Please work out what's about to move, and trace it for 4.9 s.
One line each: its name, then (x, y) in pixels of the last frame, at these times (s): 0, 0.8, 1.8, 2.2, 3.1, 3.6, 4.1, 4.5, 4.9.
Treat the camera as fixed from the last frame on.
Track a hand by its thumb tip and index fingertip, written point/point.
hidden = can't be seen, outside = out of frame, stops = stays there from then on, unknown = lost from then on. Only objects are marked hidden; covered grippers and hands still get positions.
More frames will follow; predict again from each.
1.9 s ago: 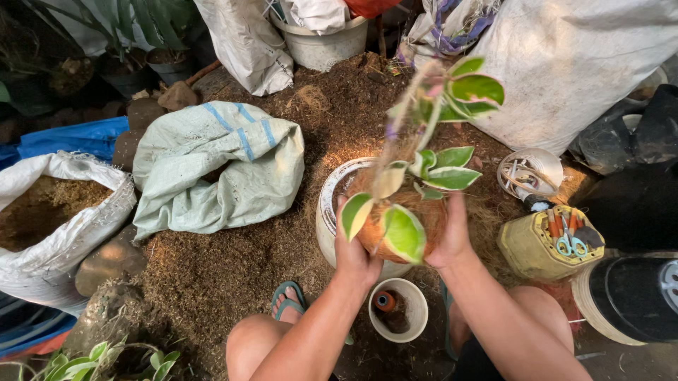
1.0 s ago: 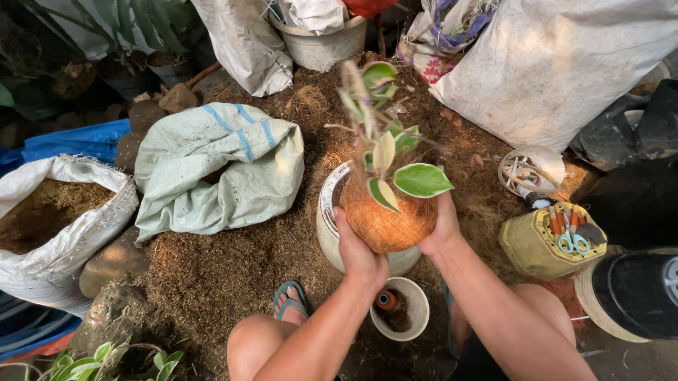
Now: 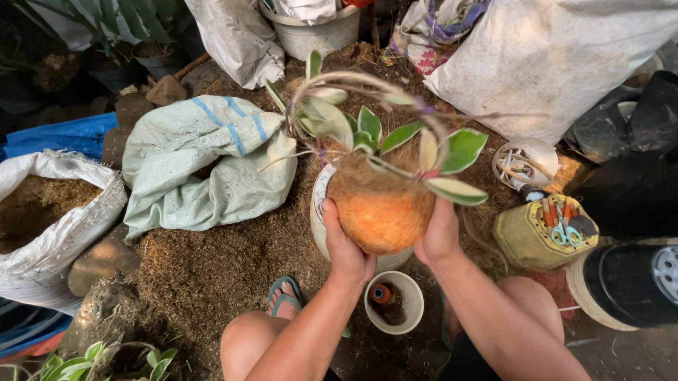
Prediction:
variegated plant in a coconut fiber ball: (381, 210) (381, 207) (377, 215) (385, 213) (377, 202) (381, 205) (381, 221) (374, 212) (385, 223)
left hand: (324, 202)/(356, 180) (326, 189)/(355, 178) (366, 198)/(362, 186) (363, 198)/(354, 175) (315, 195)/(353, 175) (311, 196)/(359, 173) (326, 193)/(366, 188) (318, 198)/(342, 170) (348, 185)/(378, 185)
right hand: (441, 171)/(411, 165) (450, 170)/(403, 164) (429, 177)/(398, 167) (447, 167)/(401, 165) (416, 213)/(397, 160) (422, 213)/(401, 174) (399, 222)/(408, 208) (409, 215)/(404, 191) (410, 215)/(402, 189)

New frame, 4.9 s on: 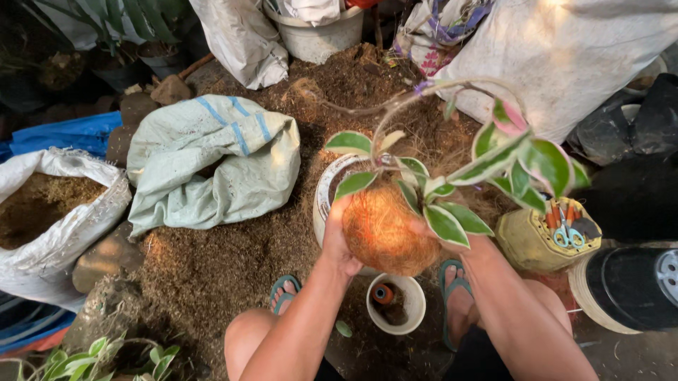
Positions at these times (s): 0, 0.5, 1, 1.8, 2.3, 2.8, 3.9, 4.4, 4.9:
variegated plant in a coconut fiber ball: (390, 225) (379, 207) (386, 216) (373, 209) (389, 211) (388, 215) (373, 207) (368, 214) (363, 196)
small dark gray cloth piece: (587, 229) (587, 229) (587, 229) (587, 229) (587, 229) (587, 229) (587, 229) (587, 229) (608, 190)
left hand: (353, 187)/(383, 188) (341, 226)/(320, 180) (342, 202)/(377, 193) (320, 206)/(363, 199) (331, 203)/(369, 197) (376, 214)/(356, 188) (340, 201)/(334, 182) (343, 211)/(330, 194) (353, 194)/(335, 173)
right hand: (415, 217)/(407, 192) (406, 208)/(414, 188) (411, 181)/(410, 173) (357, 231)/(391, 189) (446, 181)/(404, 164) (436, 189)/(422, 172) (362, 253)/(398, 203) (404, 220)/(414, 185) (621, 191)/(620, 189)

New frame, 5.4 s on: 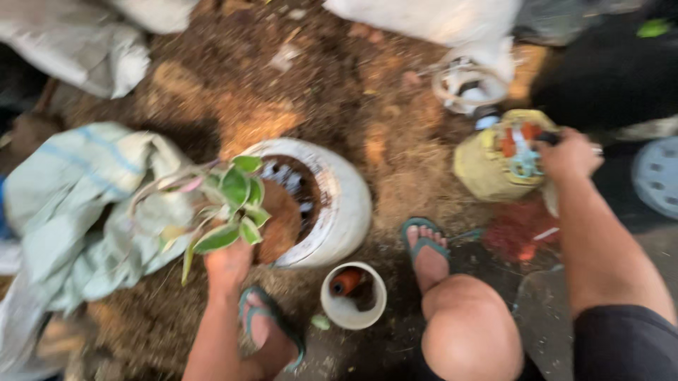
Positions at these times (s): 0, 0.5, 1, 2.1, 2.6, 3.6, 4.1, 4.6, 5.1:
small dark gray cloth piece: (548, 139) (573, 117) (323, 248) (320, 263) (322, 259) (313, 241) (314, 256) (321, 253) (323, 252)
left hand: (249, 229)/(242, 226) (251, 256)/(216, 254) (305, 283)/(303, 254) (270, 299)/(278, 281) (276, 292)/(288, 277) (281, 327)/(272, 326) (281, 332)/(271, 318) (288, 316)/(285, 307) (299, 327)/(298, 321)
right hand: (535, 146)/(559, 137) (575, 118)/(594, 95) (315, 273)/(303, 243) (307, 299)/(296, 284) (302, 288)/(296, 280) (307, 267)/(297, 253) (303, 283)/(290, 257) (304, 299)/(293, 272) (315, 279)/(299, 253)

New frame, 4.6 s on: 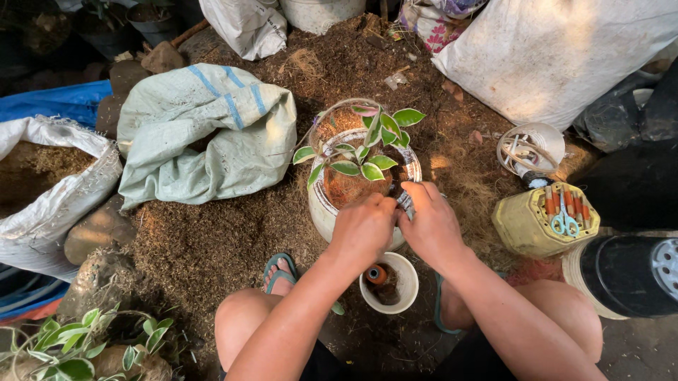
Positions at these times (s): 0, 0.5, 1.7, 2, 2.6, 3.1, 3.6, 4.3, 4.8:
small dark gray cloth piece: (404, 201) (406, 201) (428, 189) (419, 187) (423, 186) (418, 184) (445, 172) (382, 178) (367, 176)
left hand: (391, 217)/(390, 211) (404, 222)/(404, 217) (439, 250)/(445, 230) (444, 246)/(447, 225) (446, 246)/(447, 219) (421, 237)/(439, 217) (489, 260)/(494, 250) (368, 175)/(374, 175) (349, 171)/(357, 166)
right hand: (400, 214)/(404, 186) (410, 204)/(407, 179) (435, 173)/(432, 169) (424, 170)/(421, 166) (428, 175)/(425, 170) (424, 172)/(422, 168) (500, 158)/(464, 155) (440, 185)/(424, 160) (385, 214)/(377, 185)

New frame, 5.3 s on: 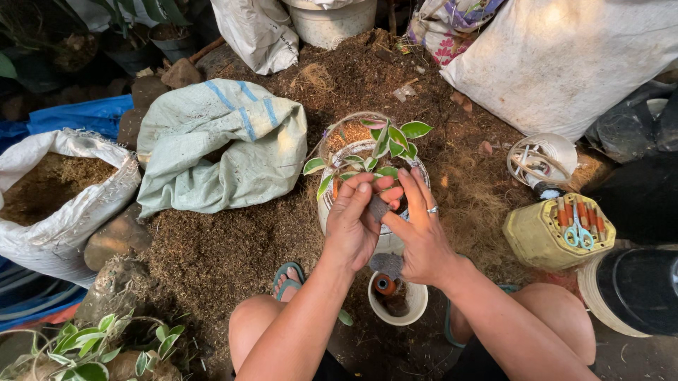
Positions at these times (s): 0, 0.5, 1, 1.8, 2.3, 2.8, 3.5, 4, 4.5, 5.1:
variegated plant in a coconut fiber ball: (366, 193) (366, 193) (366, 193) (366, 193) (366, 193) (366, 193) (366, 192) (362, 190) (322, 165) (333, 221)
small dark gray cloth piece: (377, 208) (376, 198) (401, 181) (409, 183) (414, 185) (430, 186) (405, 172) (390, 167) (376, 199) (516, 111)
left hand: (363, 185)/(370, 177) (380, 194)/(377, 175) (402, 207)/(392, 199) (391, 224)/(385, 223) (405, 230)/(401, 218) (420, 237)/(420, 225) (376, 189)/(353, 174) (374, 167)/(358, 161) (274, 154)/(273, 132) (283, 212)/(302, 179)
right hand: (383, 243)/(382, 216) (372, 256)/(376, 202) (392, 244)/(395, 182) (386, 249)/(388, 220) (413, 195)/(404, 178) (425, 194)/(415, 182) (407, 181)/(408, 179) (388, 180)/(388, 161) (377, 195)/(366, 193) (498, 107)/(486, 110)

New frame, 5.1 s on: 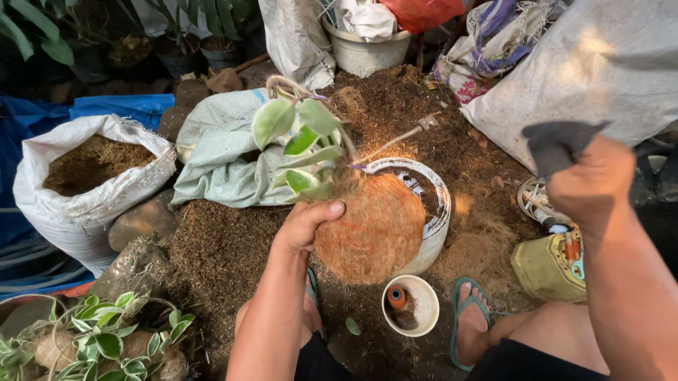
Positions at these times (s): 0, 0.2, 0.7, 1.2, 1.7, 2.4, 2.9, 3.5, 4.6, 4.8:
variegated plant in a coconut fiber ball: (370, 228) (378, 235) (390, 225) (374, 212) (384, 217) (396, 219) (392, 223) (380, 220) (400, 229) (405, 232)
small dark gray cloth piece: (559, 143) (591, 99) (486, 176) (412, 229) hidden hidden hidden (411, 241) (446, 194) (446, 193)
left hand: (338, 208)/(350, 183) (349, 215)/(362, 197) (362, 211)/(372, 182) (377, 189)/(370, 164) (379, 196)/(376, 164) (389, 196)/(384, 158) (394, 207)/(391, 166) (392, 194)/(385, 171) (401, 208)/(402, 181) (397, 212)/(388, 180)
right hand: (543, 139)/(532, 140) (581, 104)/(568, 96) (407, 179)/(402, 177) (425, 247)/(419, 239) (391, 247)/(384, 238) (405, 217)/(404, 217) (423, 173)/(419, 173) (411, 257)/(400, 236) (432, 187)/(429, 187) (429, 188)/(422, 181)

